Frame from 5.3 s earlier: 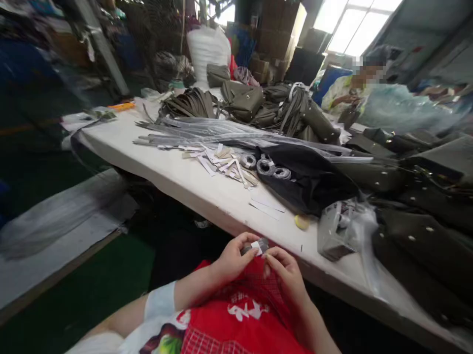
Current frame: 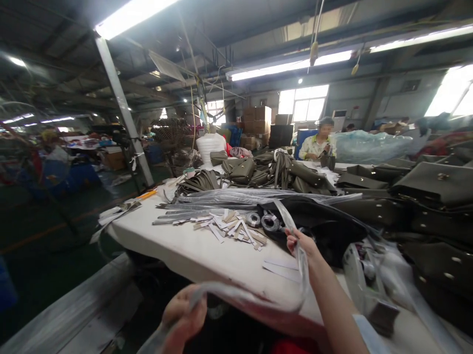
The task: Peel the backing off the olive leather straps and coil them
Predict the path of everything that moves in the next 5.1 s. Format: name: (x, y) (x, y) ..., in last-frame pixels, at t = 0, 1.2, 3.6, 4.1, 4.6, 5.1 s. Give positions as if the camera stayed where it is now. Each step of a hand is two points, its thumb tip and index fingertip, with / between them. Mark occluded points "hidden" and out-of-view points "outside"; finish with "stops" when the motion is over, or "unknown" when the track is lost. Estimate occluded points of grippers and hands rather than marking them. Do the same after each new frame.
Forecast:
plastic-wrapped olive strap: (259, 303) (224, 347) (226, 297) (217, 292) (230, 294) (207, 277)
left hand: (192, 272)/(198, 277) (226, 336)/(238, 326) (227, 309)/(228, 297) (209, 275)/(229, 279) (219, 274)/(232, 313) (189, 254)/(213, 256)
right hand: (287, 227)/(289, 228) (246, 324)/(254, 338) unknown

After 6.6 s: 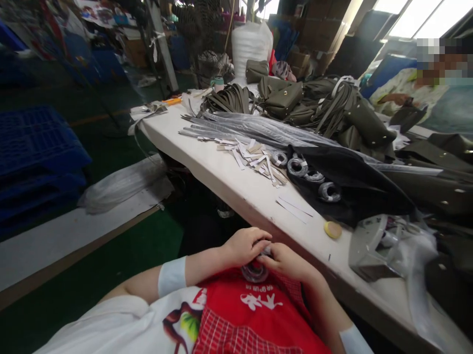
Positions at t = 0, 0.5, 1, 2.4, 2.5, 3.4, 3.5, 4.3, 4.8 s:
plastic-wrapped olive strap: (256, 265) (252, 275) (252, 275) (252, 274) (252, 274) (248, 271) (247, 271) (245, 274) (247, 276)
white paper strip: (291, 212) (289, 208) (287, 205) (287, 204) (287, 204) (276, 230) (263, 252) (256, 262) (260, 262)
left hand: (269, 242)/(273, 239) (266, 257)/(258, 262) (268, 257)/(263, 264) (269, 255)/(264, 263) (268, 256)/(264, 263) (260, 252)/(257, 259) (257, 252)/(255, 258) (251, 257)/(258, 262) (261, 263)/(259, 264)
right hand: (260, 259)/(260, 264) (291, 216)/(290, 216) (292, 210)/(291, 213) (292, 210)/(291, 214) (292, 210)/(291, 214) (283, 237)/(282, 240) (273, 256)/(274, 268) (259, 272)/(268, 276) (263, 246)/(262, 265)

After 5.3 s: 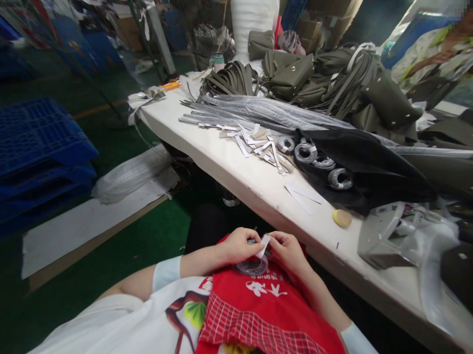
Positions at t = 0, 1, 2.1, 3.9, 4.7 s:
plastic-wrapped olive strap: (252, 262) (263, 243) (285, 241) (283, 215) hidden
white paper strip: (263, 246) (274, 235) (286, 239) hidden hidden
left hand: (265, 246)/(261, 250) (278, 231)/(274, 231) (293, 235)/(286, 235) (278, 225)/(283, 221) (254, 166)/(251, 160)
right hand: (268, 236)/(264, 243) (281, 249)/(271, 234) (397, 259)/(384, 264) (281, 226)/(274, 213) unknown

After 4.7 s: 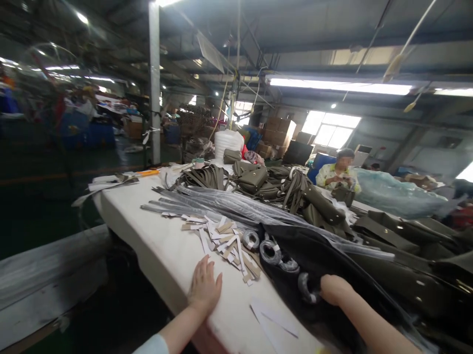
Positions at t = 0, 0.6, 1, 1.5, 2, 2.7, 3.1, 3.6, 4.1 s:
plastic-wrapped olive strap: hidden (272, 224) (271, 219) (239, 286) (195, 251) outside outside outside outside
left hand: (216, 273)/(213, 264) (215, 279)/(214, 270) (220, 278)/(214, 267) (210, 254)/(228, 255) (99, 247)/(119, 251) outside outside outside outside

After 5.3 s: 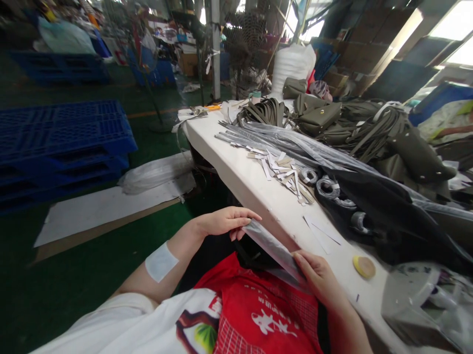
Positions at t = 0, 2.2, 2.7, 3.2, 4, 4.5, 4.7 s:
plastic-wrapped olive strap: (272, 248) (270, 225) (274, 227) (282, 234) (282, 233) (278, 216) (284, 234)
left hand: (253, 222)/(261, 222) (266, 229)/(269, 220) (273, 211)/(278, 235) (285, 235)/(274, 245) (287, 219)/(282, 248) (290, 226)/(281, 223) (289, 239)/(273, 244)
right hand: (294, 256)/(290, 270) (282, 248)/(274, 263) (270, 253)/(262, 241) (300, 235)/(296, 236) (307, 229)/(301, 222) (284, 249)/(278, 255) (295, 244)/(293, 249)

